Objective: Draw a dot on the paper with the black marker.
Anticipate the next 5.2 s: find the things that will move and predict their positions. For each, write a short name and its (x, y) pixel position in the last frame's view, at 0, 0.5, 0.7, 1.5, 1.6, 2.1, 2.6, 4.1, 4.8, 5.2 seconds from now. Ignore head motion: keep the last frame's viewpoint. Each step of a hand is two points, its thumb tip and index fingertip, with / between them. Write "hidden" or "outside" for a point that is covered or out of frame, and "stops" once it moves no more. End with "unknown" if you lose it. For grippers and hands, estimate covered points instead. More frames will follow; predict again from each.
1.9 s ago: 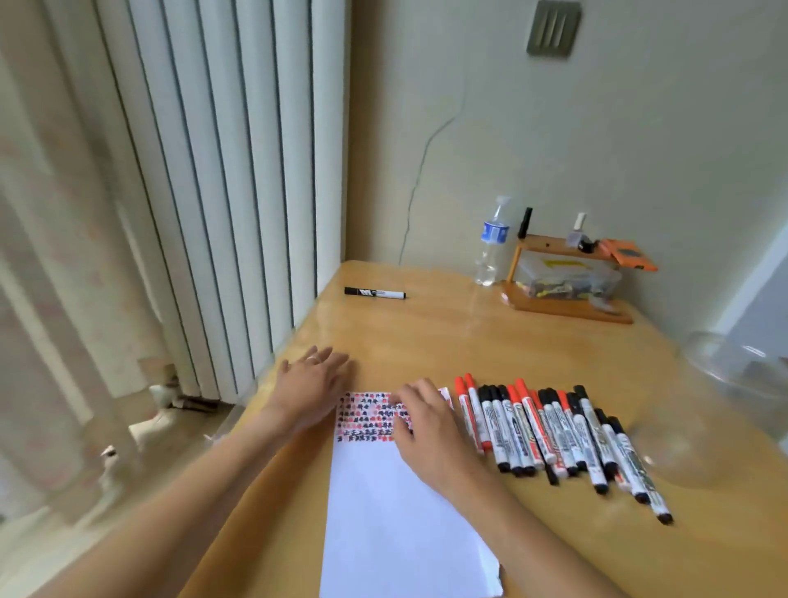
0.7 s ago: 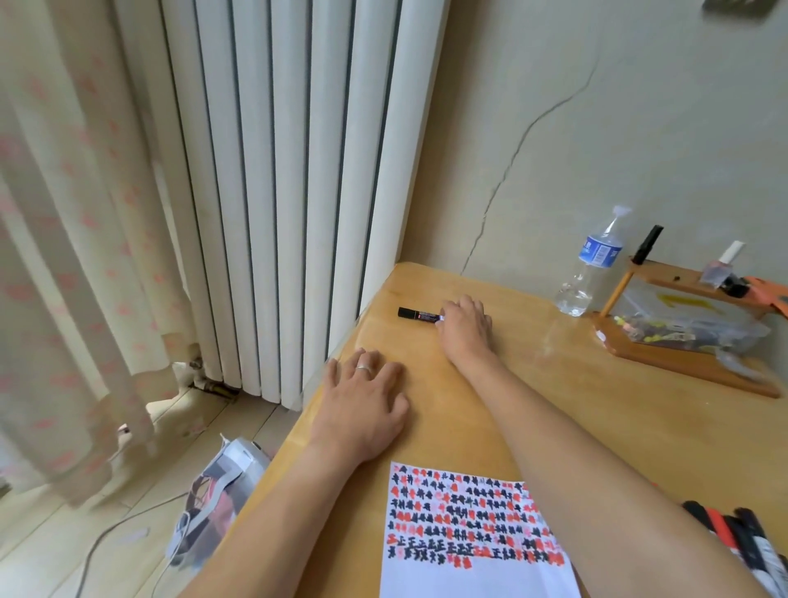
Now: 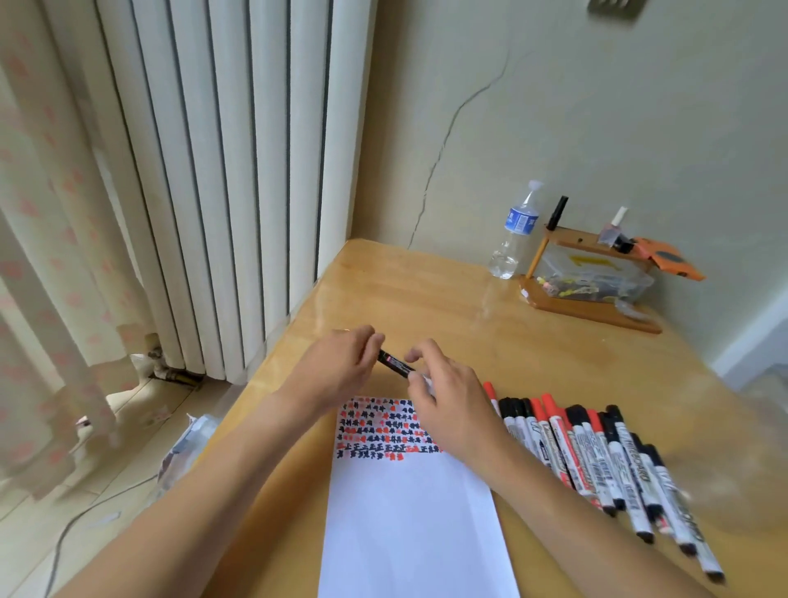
black whiteboard marker: (403, 369) (407, 440) (398, 444) (426, 422) (423, 423) (430, 417) (462, 390) (471, 447) stops
black marker cap: (383, 356) (374, 359) (371, 360) (358, 363) (372, 363) (373, 373) (377, 388) stops
left hand: (381, 333)/(366, 360) (411, 403)/(370, 439) (404, 399)/(360, 436) (352, 366)/(359, 367) (366, 367)/(374, 359) (362, 376)/(375, 337) (366, 436)/(369, 389) (370, 445)/(366, 389) stops
right hand: (411, 370)/(408, 362) (397, 443)/(403, 430) (393, 445)/(396, 439) (422, 425)/(424, 436) (430, 431)/(426, 434) (431, 419)/(426, 404) (439, 401)/(430, 374) (424, 438)/(435, 449) stops

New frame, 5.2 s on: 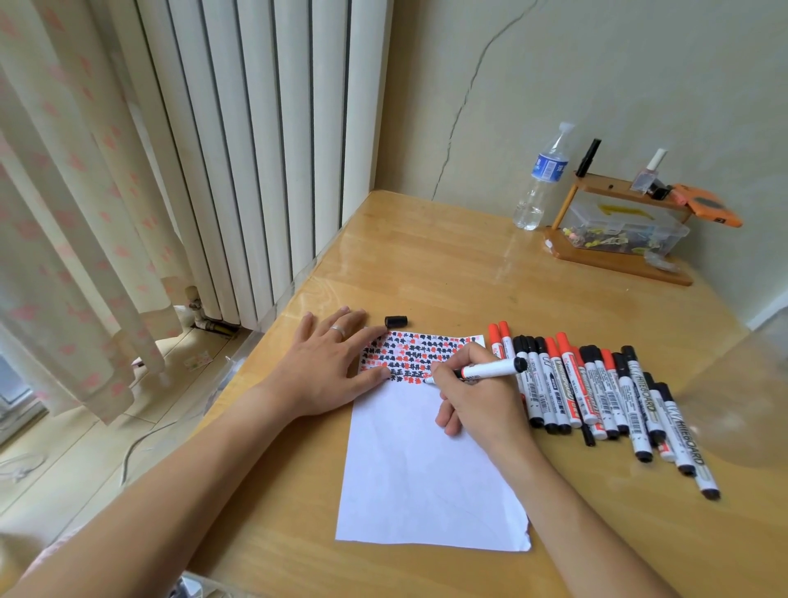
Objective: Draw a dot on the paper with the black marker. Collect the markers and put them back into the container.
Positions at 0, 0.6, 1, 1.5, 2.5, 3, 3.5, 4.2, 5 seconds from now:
black whiteboard marker: (480, 370) (478, 373) (490, 373) (467, 376) (444, 390) (442, 391) (531, 474) outside hidden
black marker cap: (395, 322) (397, 321) (398, 336) (410, 365) (412, 376) (411, 376) (499, 448) outside hidden
left hand: (388, 366)/(385, 323) (398, 319)/(387, 302) (392, 340)/(404, 332) (412, 369)/(423, 362) (406, 371)/(417, 368) (402, 374)/(417, 369) (470, 411)/(499, 404) outside outside
right hand: (438, 368)/(448, 378) (436, 368)/(446, 379) (438, 358)/(448, 357) (423, 369)/(430, 366) (428, 392)/(437, 384) (424, 391)/(439, 386) (530, 484)/(531, 473) outside outside

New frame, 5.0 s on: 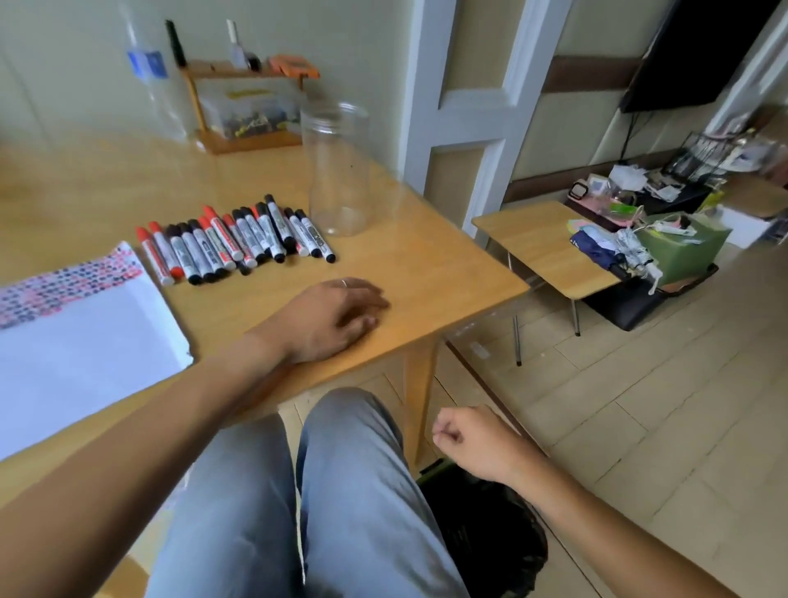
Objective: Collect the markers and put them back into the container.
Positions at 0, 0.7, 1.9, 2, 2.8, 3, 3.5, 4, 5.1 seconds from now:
clear plastic jar: (336, 169) (340, 166) (21, 182) (23, 183) (17, 183) (14, 196) (9, 201) (9, 175) outside
bunch of red and black markers: (191, 249) (191, 249) (172, 240) (168, 242) (156, 246) (156, 247) (161, 239) (48, 34) outside
left hand: (369, 317)/(386, 305) (134, 230)/(160, 235) (57, 208)/outside (58, 209)/outside (56, 226)/outside (56, 230)/outside (56, 237)/outside (53, 227)/outside (56, 235)/outside
right hand: (435, 437)/(435, 444) (302, 201)/(366, 175) (121, 247)/(185, 216) (127, 252)/(180, 227) (135, 261)/(171, 215) (126, 263)/(171, 215) (142, 249)/(169, 211) (31, 51)/outside outside

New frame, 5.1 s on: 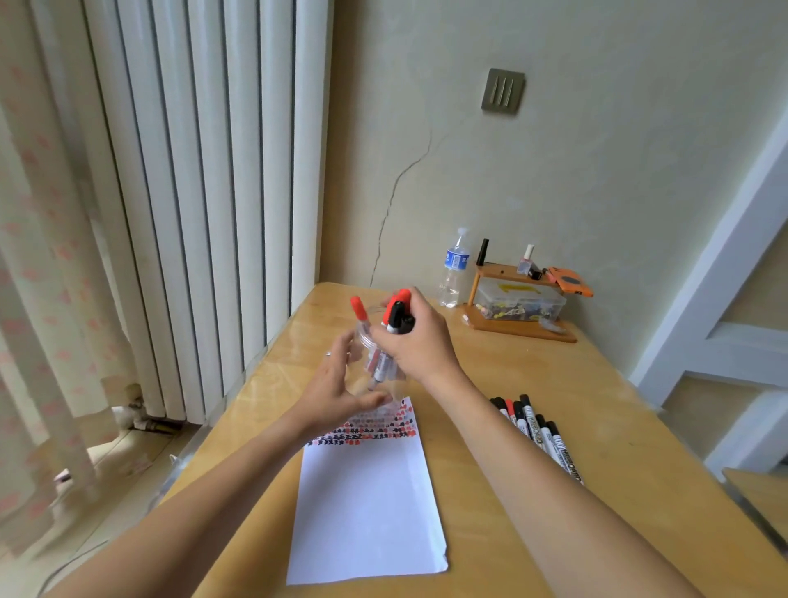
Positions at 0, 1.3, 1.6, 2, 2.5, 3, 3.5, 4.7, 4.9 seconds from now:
clear plastic jar: (376, 364) (431, 384) (429, 385) (429, 386) (426, 384) (420, 366) (392, 381) (388, 360) (389, 361)
bunch of red and black markers: (388, 335) (433, 402) (431, 402) (430, 403) (427, 403) (412, 387) (392, 400) (386, 388) (384, 387)
bunch of red and black markers: (520, 417) (499, 416) (486, 411) (481, 413) (465, 410) (477, 403) (517, 328) (416, 349) (421, 348)
left hand: (392, 395)/(365, 331) (439, 416)/(415, 349) (438, 413)/(415, 349) (438, 415)/(414, 346) (434, 416)/(409, 346) (417, 408)/(397, 335) (382, 411)/(391, 344) (399, 401)/(383, 336) (400, 406)/(380, 337)
right hand: (373, 324)/(387, 310) (464, 419)/(521, 393) (466, 419)/(502, 408) (464, 423)/(501, 407) (464, 425)/(484, 417) (462, 412)/(472, 414) (487, 318)/(501, 330) (386, 332)/(409, 339) (395, 330)/(400, 347)

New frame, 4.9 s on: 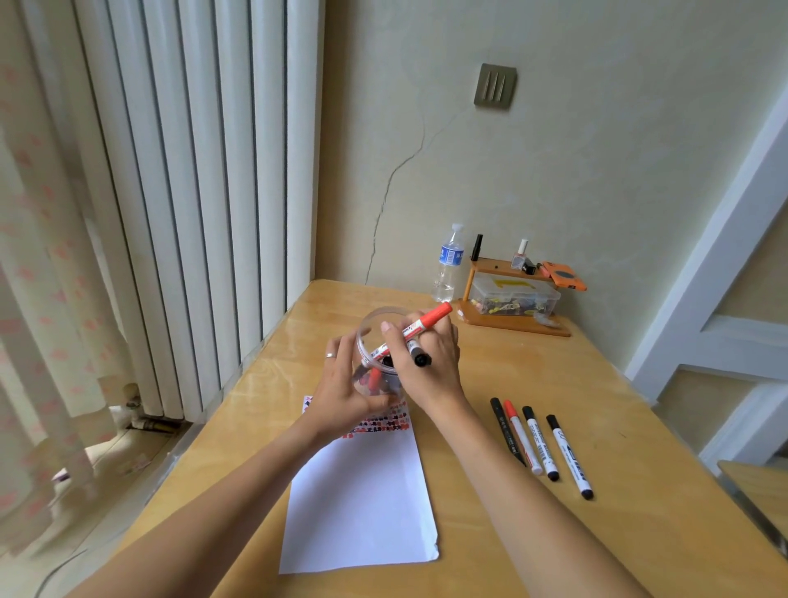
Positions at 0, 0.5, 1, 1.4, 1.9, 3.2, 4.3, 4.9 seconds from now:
clear plastic jar: (382, 354) (391, 364) (388, 366) (387, 367) (384, 375) (431, 375) (404, 385) (400, 376)
bunch of red and black markers: (377, 380) (387, 383) (381, 384) (379, 382) (376, 391) (422, 389) (394, 393) (390, 386)
bunch of red and black markers: (410, 339) (425, 330) (415, 363) (397, 368) hidden (444, 387) (419, 392) (413, 379)
small bunch of red and black markers: (536, 443) (536, 443) (536, 443) (536, 443) (536, 443) (504, 413) (424, 320) (419, 347)
left hand: (392, 399)/(373, 331) (398, 406)/(379, 330) (399, 408)/(379, 333) (399, 407)/(378, 334) (396, 415)/(387, 341) (427, 419)/(412, 339) (411, 423)/(404, 342) (410, 417)/(399, 337)
right hand: (386, 323)/(391, 340) (406, 299)/(414, 322) (383, 337)/(412, 332) (390, 337)/(390, 341) (389, 359)/(385, 376) (496, 429)/(507, 414) (399, 315)/(416, 297) (404, 316)/(411, 301)

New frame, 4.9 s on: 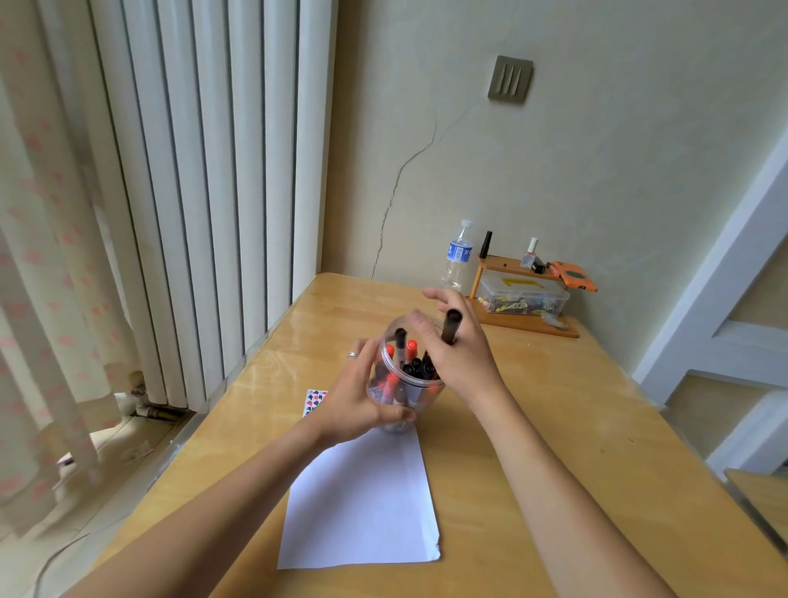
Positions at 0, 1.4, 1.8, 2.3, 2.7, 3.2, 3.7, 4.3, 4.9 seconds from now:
clear plastic jar: (405, 372) (394, 370) (390, 362) (390, 364) (382, 365) (386, 361) (388, 368) (394, 373) (393, 359)
bunch of red and black markers: (394, 382) (383, 378) (376, 371) (381, 376) hidden hidden hidden hidden (386, 370)
bunch of red and black markers: (417, 376) hidden hidden hidden hidden hidden hidden hidden (405, 358)
small bunch of red and black markers: (428, 343) hidden hidden hidden hidden hidden hidden hidden (395, 347)
left hand: (413, 414)/(405, 333) (392, 401)/(390, 332) (390, 397)/(386, 330) (390, 398)/(388, 330) (390, 401)/(387, 332) (383, 395)/(383, 331) (385, 400)/(390, 333) (390, 408)/(391, 338) (393, 398)/(375, 325)
right hand: (410, 311)/(418, 296) (399, 384)/(380, 347) (396, 376)/(379, 361) (406, 368)/(379, 348) (396, 371)/(377, 378) (382, 366)/(372, 360) (384, 365)/(393, 374) (384, 380)/(377, 380) (450, 361)/(444, 327)

